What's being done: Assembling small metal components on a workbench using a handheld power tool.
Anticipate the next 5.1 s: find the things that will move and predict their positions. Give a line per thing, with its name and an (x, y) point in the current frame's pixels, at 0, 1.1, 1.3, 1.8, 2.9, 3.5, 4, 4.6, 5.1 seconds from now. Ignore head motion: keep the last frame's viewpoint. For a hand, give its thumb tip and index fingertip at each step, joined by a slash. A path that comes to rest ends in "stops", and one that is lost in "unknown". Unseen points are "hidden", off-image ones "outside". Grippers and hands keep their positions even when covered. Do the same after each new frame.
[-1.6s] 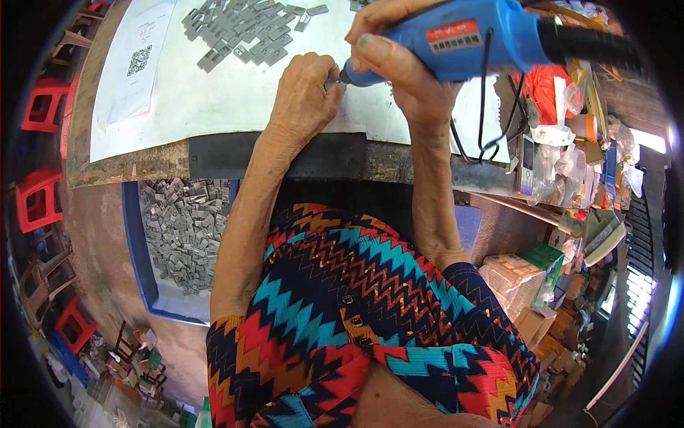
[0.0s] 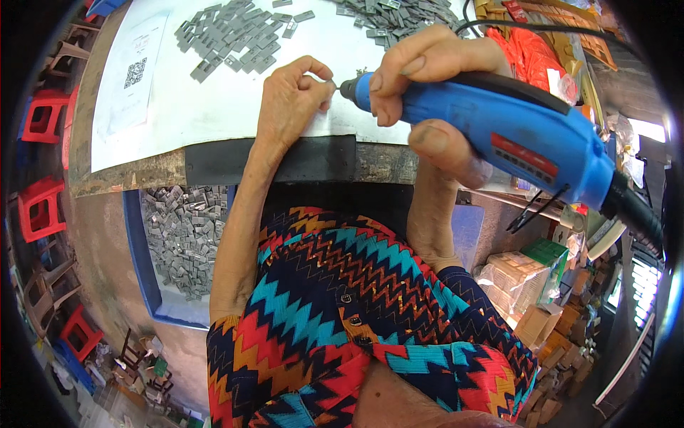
blue electric screwdriver: (494, 131) (505, 105) (501, 105) (495, 99) (494, 100) (489, 99) (487, 98) stops
left hand: (333, 88)/(331, 84) (204, 245)/(203, 241) (282, 172)/(285, 157) (353, 95)/(348, 84) (352, 93)/(347, 90) (353, 96)/(347, 93) (353, 99)/(347, 94) stops
right hand: (418, 129)/(418, 53) (496, 93)/(486, 59) (519, 101)/(503, 64) (522, 93)/(504, 56) (529, 100)/(511, 62) (516, 93)/(499, 58) unknown

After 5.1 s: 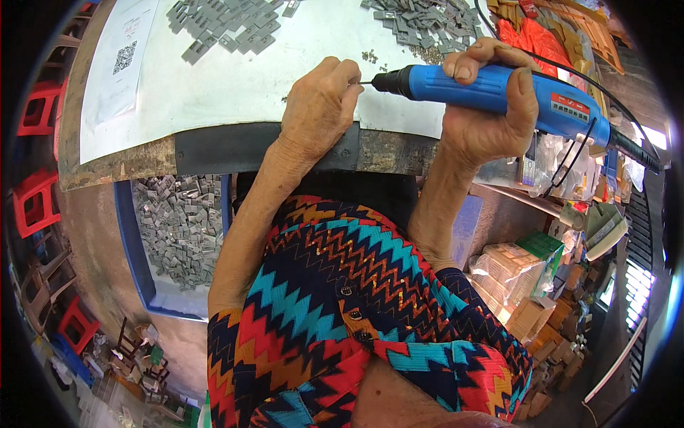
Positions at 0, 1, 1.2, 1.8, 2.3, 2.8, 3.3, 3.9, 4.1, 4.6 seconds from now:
blue electric screwdriver: (501, 91) (500, 91) (502, 92) (508, 96) (511, 98) (529, 105) (538, 104) (532, 95) (529, 91) (527, 97)
left hand: (356, 87)/(352, 81) (358, 89)/(356, 84) (357, 88)/(355, 83) (360, 87)/(357, 78) (360, 88)/(356, 81) (367, 95)/(368, 92) (372, 94)/(375, 91) (370, 92)/(369, 79) (366, 90)/(365, 77) (265, 54)/(264, 44)
right hand: (533, 88)/(510, 47) (517, 79)/(512, 49) unknown

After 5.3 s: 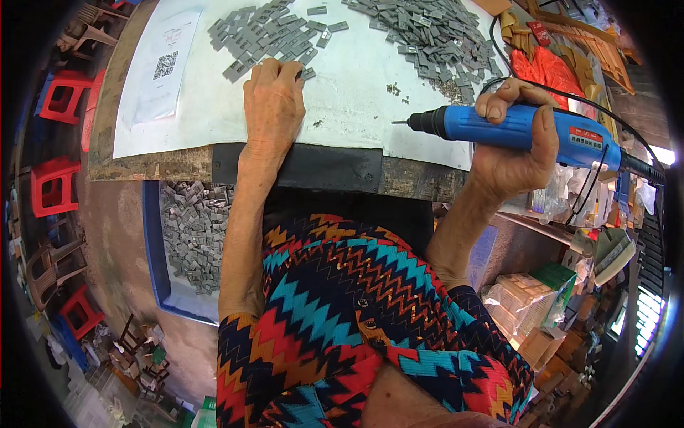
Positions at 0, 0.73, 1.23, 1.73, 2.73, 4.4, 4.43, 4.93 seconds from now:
blue electric screwdriver: (519, 131) (520, 134) (521, 137) (521, 137) (452, 54) (436, 50) (434, 52) (430, 43)
small gray metal plate: (306, 75) (323, 84) (331, 87) (349, 101) (356, 104) stops
left hand: (298, 80)/(297, 66) (313, 94)/(318, 80) (325, 97)/(326, 86) (342, 105)/(343, 97) (350, 106)/(348, 98) (347, 106)/(351, 91) (346, 106)/(353, 86) (354, 107)/(351, 98)

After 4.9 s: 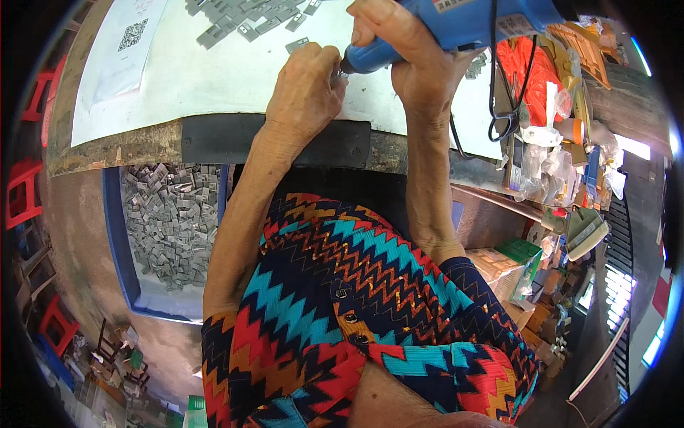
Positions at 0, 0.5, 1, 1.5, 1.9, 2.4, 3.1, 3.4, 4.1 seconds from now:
blue electric screwdriver: (449, 19) (500, 60) (512, 99) (505, 100) (504, 98) (514, 116) (509, 114) (507, 115) hidden
small gray metal plate: (341, 77) (337, 76) (334, 74) (297, 100) hidden hidden hidden hidden hidden
left hand: (338, 79)/(335, 70) (335, 80)/(328, 73) (338, 77)/(328, 67) (293, 112)/(291, 91) (180, 213)/(179, 202) (347, 108)/(348, 79) (347, 103)/(345, 94) (345, 106)/(346, 98) (350, 111)/(351, 98)
right hand: (359, 6)/outside (466, 43)/(467, 6) (501, 84)/(494, 49) (485, 79)/(489, 52) (485, 83)/(479, 50) (567, 132)/(545, 83) (561, 130)/(536, 80) (559, 128)/(534, 79) unknown

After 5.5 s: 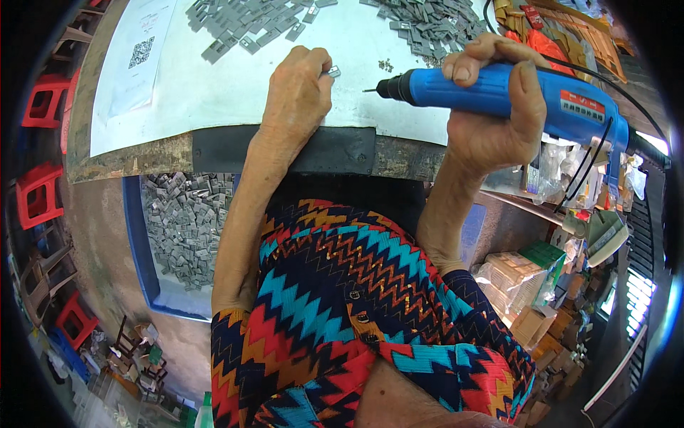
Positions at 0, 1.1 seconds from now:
blue electric screwdriver: (510, 93) (446, 19)
right hand: (534, 85)/(510, 42) outside

